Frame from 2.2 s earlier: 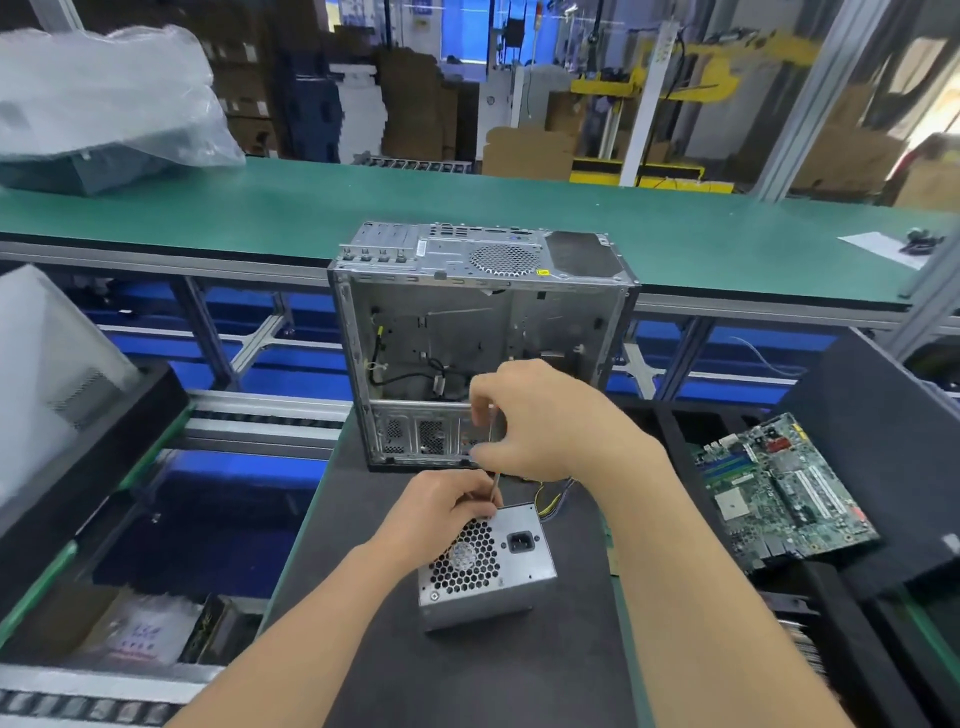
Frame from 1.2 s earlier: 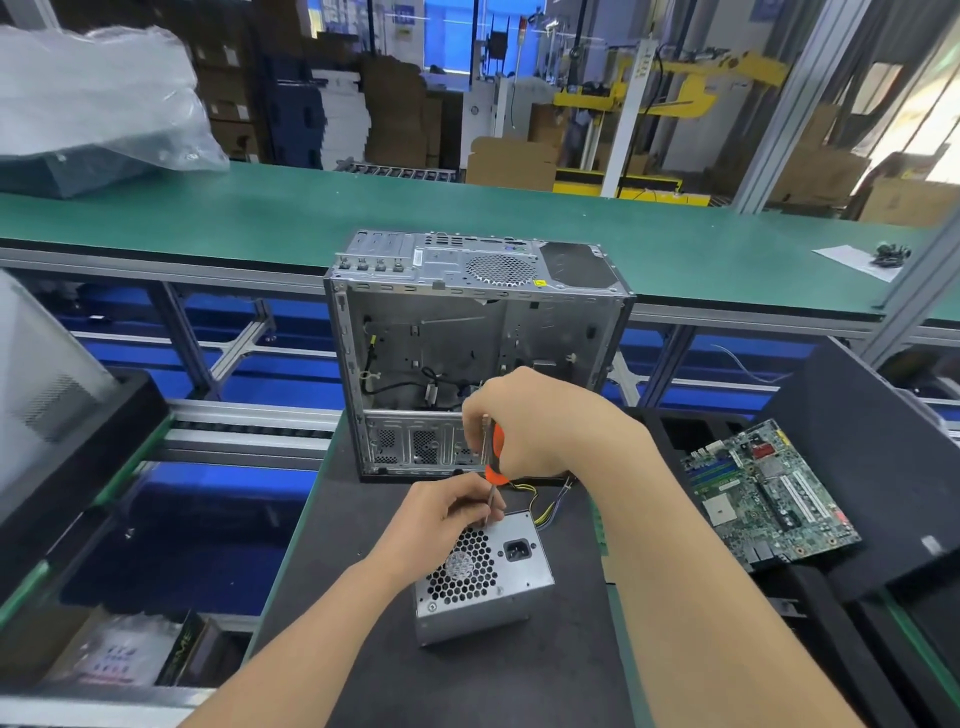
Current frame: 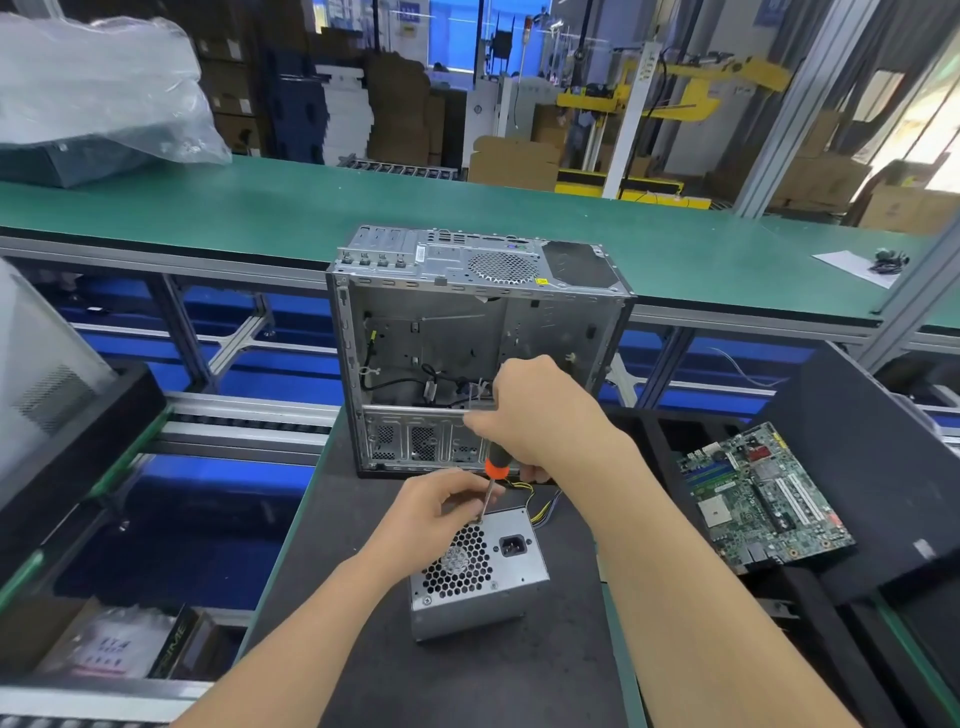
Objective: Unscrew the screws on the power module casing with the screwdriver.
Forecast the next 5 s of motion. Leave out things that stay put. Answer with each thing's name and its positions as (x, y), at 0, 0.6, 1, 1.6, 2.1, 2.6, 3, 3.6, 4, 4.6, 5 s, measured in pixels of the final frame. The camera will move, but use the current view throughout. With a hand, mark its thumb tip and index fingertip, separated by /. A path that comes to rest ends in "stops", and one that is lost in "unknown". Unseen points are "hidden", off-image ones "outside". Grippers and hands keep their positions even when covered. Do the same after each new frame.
orange and black screwdriver: (497, 462) (502, 458) (512, 456) (432, 454) (399, 477) (439, 513) (466, 544) (456, 556) (445, 567) (418, 570) (422, 569)
left hand: (470, 501)/(497, 492) (486, 521)/(485, 520) (494, 513)/(482, 517) (361, 533)/(357, 529) (351, 601)/(350, 579) (406, 556)/(427, 531) (422, 591)/(443, 578) (421, 593)/(435, 585) (424, 597)/(436, 592) (424, 571)/(446, 572) (426, 580)/(434, 601)
right hand: (473, 411)/(507, 418) (512, 452)/(496, 441) (518, 451)/(501, 434) (444, 445)/(433, 432) (407, 471)/(396, 458) (429, 491)/(436, 478) (452, 522)/(459, 508) (444, 532)/(446, 522) (440, 540)/(442, 528) (424, 561)/(412, 555) (382, 500)/(457, 502)

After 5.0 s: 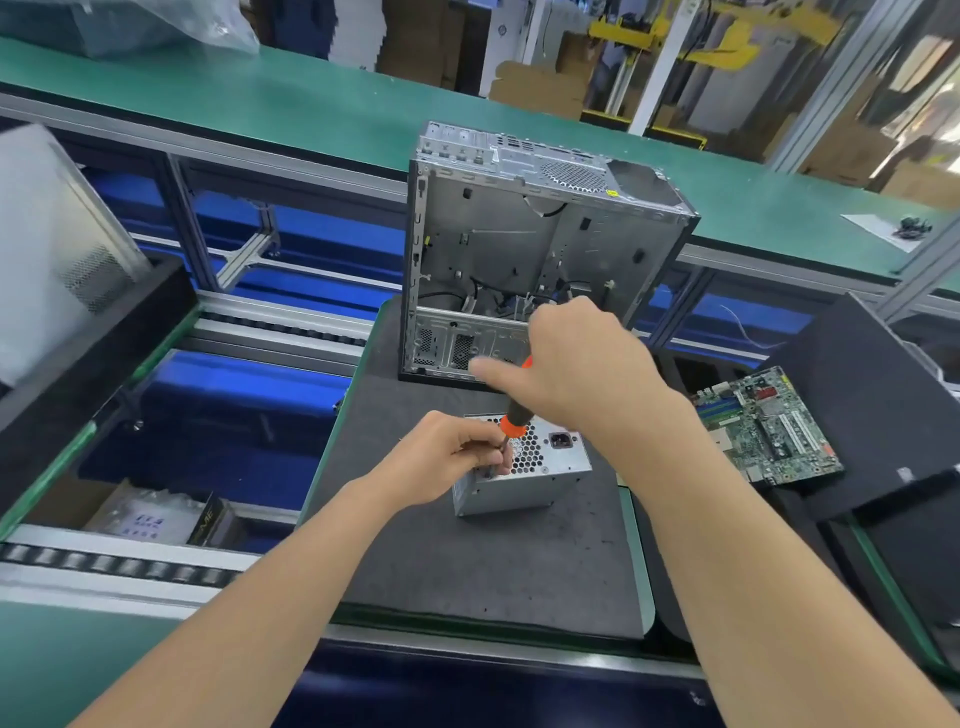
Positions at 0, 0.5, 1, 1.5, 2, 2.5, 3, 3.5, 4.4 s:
left hand: (490, 452)/(499, 467) (502, 450)/(521, 448) (503, 449)/(519, 457) (507, 443)/(530, 445) (508, 448)/(521, 459) (499, 455)/(514, 457) (506, 454)/(519, 455) (506, 458)/(515, 461) (506, 463)/(517, 456)
right hand: (480, 363)/(549, 368) (541, 409)/(527, 432) (469, 355)/(545, 374) (531, 396)/(525, 404) (468, 356)/(537, 362) (533, 402)/(523, 424) (492, 377)/(532, 369) (478, 407)/(513, 391) (448, 369)/(519, 361)

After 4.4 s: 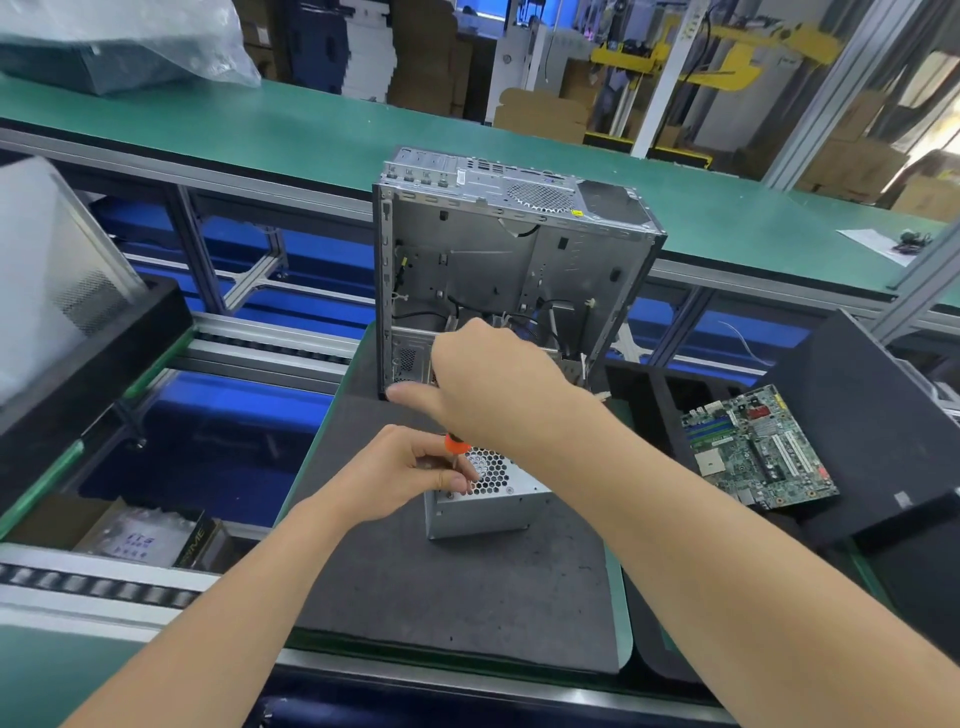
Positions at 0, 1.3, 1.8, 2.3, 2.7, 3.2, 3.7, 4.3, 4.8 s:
orange and black screwdriver: (458, 443) (451, 397) (405, 421) (427, 408) (498, 392) (553, 440) stops
left hand: (465, 485)/(474, 478) (396, 438)/(393, 446) (363, 483)/(358, 490) (372, 487)/(368, 490) (432, 425)/(447, 413) (504, 464)/(531, 470) (512, 470)/(530, 470) (513, 467)/(528, 471) (515, 469)/(532, 485)
right hand: (391, 390)/(459, 382) (462, 379)/(438, 379) (414, 415)/(404, 407) (435, 405)/(428, 396) (502, 379)/(505, 371) (540, 410)/(548, 407) (543, 409)/(551, 405) (550, 424)/(545, 423) (522, 391)/(573, 397)

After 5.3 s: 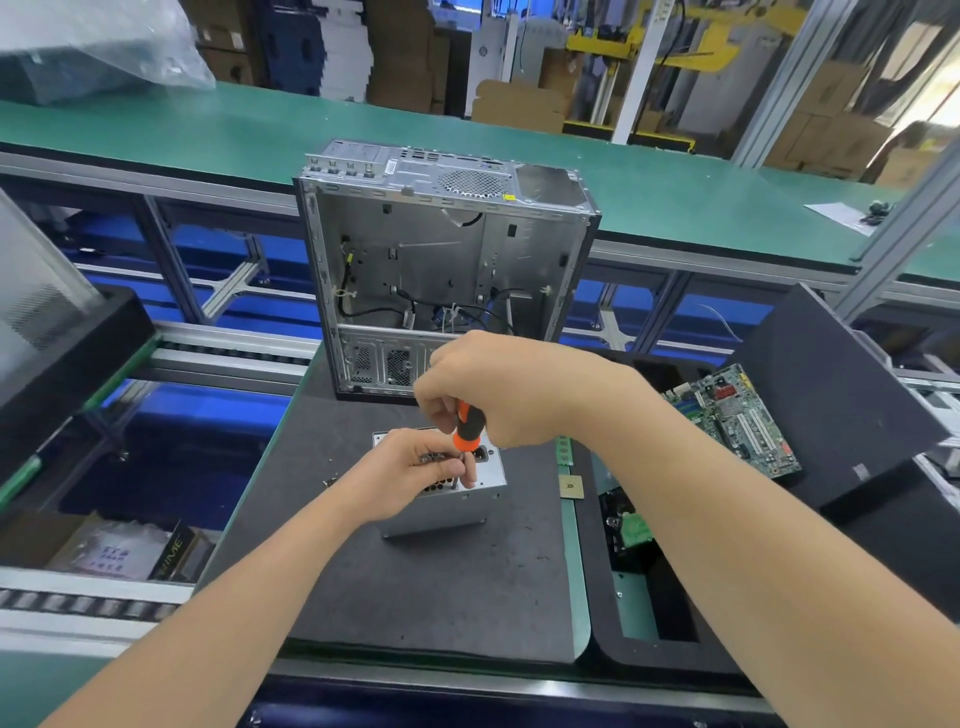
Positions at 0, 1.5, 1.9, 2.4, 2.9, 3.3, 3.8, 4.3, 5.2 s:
orange and black screwdriver: (468, 435) (461, 431) (459, 433) (460, 432) (462, 435) (460, 439) (467, 430) (465, 435) (459, 385)
left hand: (460, 460)/(472, 477) (468, 450)/(483, 466) (462, 453)/(471, 476) (460, 448)/(478, 466) (460, 450)/(476, 465) (460, 456)/(471, 473) (460, 457)/(473, 469) (451, 492)/(452, 481) (410, 418)/(400, 434)
right hand: (486, 417)/(458, 426) (490, 401)/(468, 422) (397, 392)/(480, 380) (485, 400)/(465, 429) (461, 403)/(466, 396) (413, 410)/(473, 382) (482, 405)/(462, 420) (444, 404)/(455, 395) (469, 375)/(456, 367)

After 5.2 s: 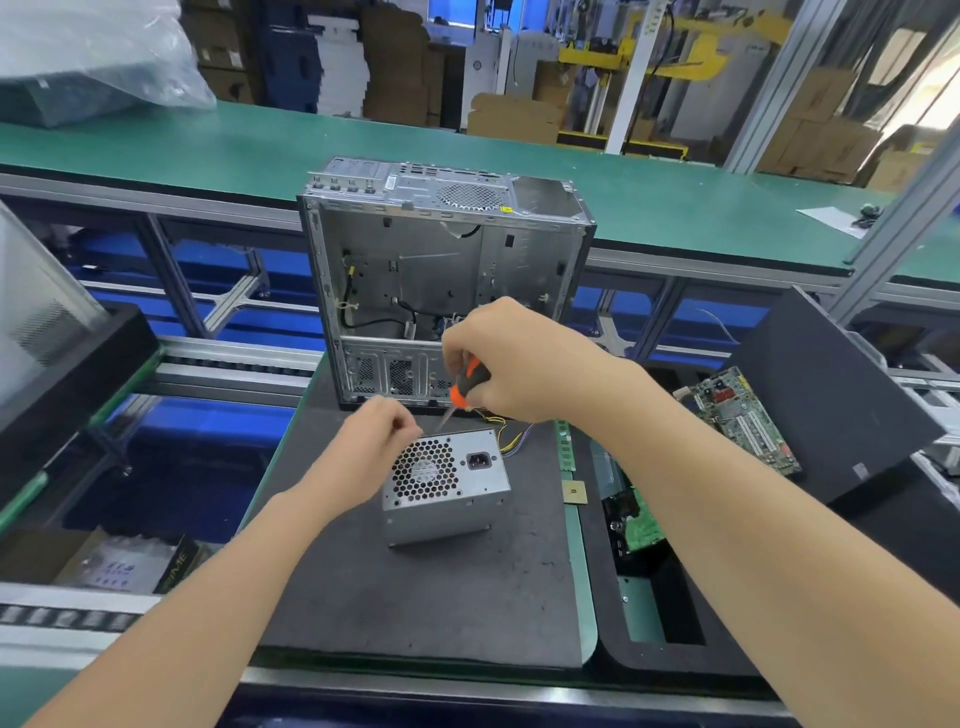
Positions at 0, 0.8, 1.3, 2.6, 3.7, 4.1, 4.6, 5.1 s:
orange and black screwdriver: (462, 393) (376, 398) (423, 380) (489, 411) (457, 414) (469, 408) (464, 404) (461, 391)
left hand: (414, 427)/(404, 442) (320, 513)/(314, 502) (373, 408)/(393, 394) (456, 439)/(482, 437) (455, 446)/(474, 453) (461, 445)/(469, 457) (462, 452)/(472, 455) (472, 411)/(484, 417)
right hand: (472, 383)/(459, 375) (368, 395)/(380, 388) (422, 372)/(427, 364) (495, 389)/(488, 390) (472, 395)/(458, 402) (421, 379)/(477, 348) (464, 390)/(466, 375) (482, 391)/(461, 403)

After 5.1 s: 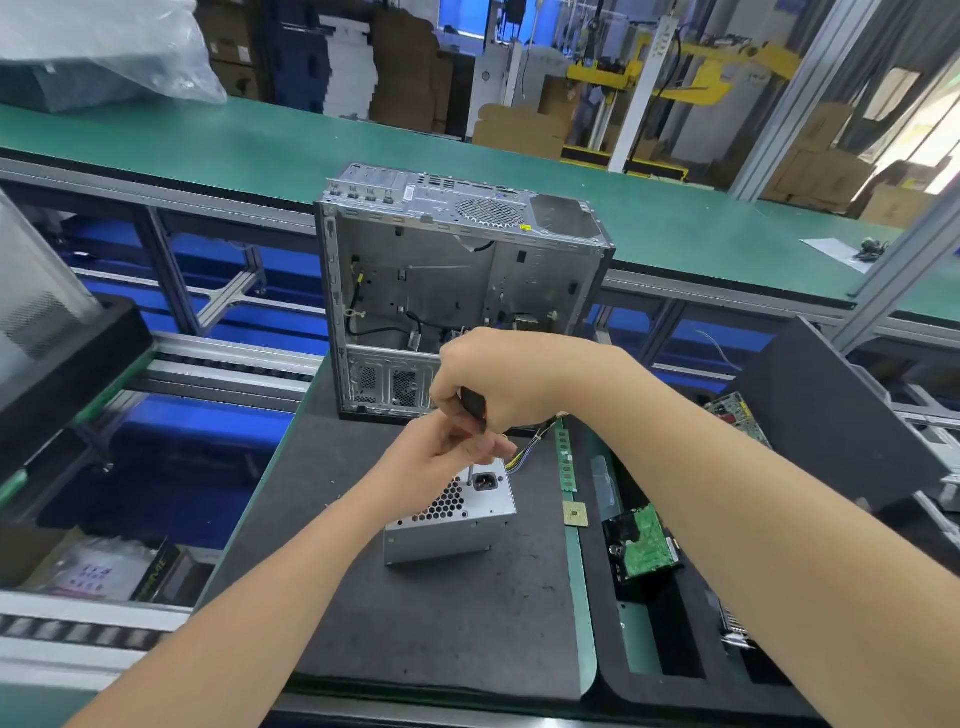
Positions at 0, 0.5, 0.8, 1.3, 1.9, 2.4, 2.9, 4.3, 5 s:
right hand: (497, 415)/(477, 427) (436, 380)/(492, 387) (497, 411)/(474, 411) (419, 385)/(494, 375) (487, 428)/(471, 414) (420, 348)/(508, 388) (489, 426)/(473, 411) (421, 396)/(487, 384) (483, 424)/(469, 412)

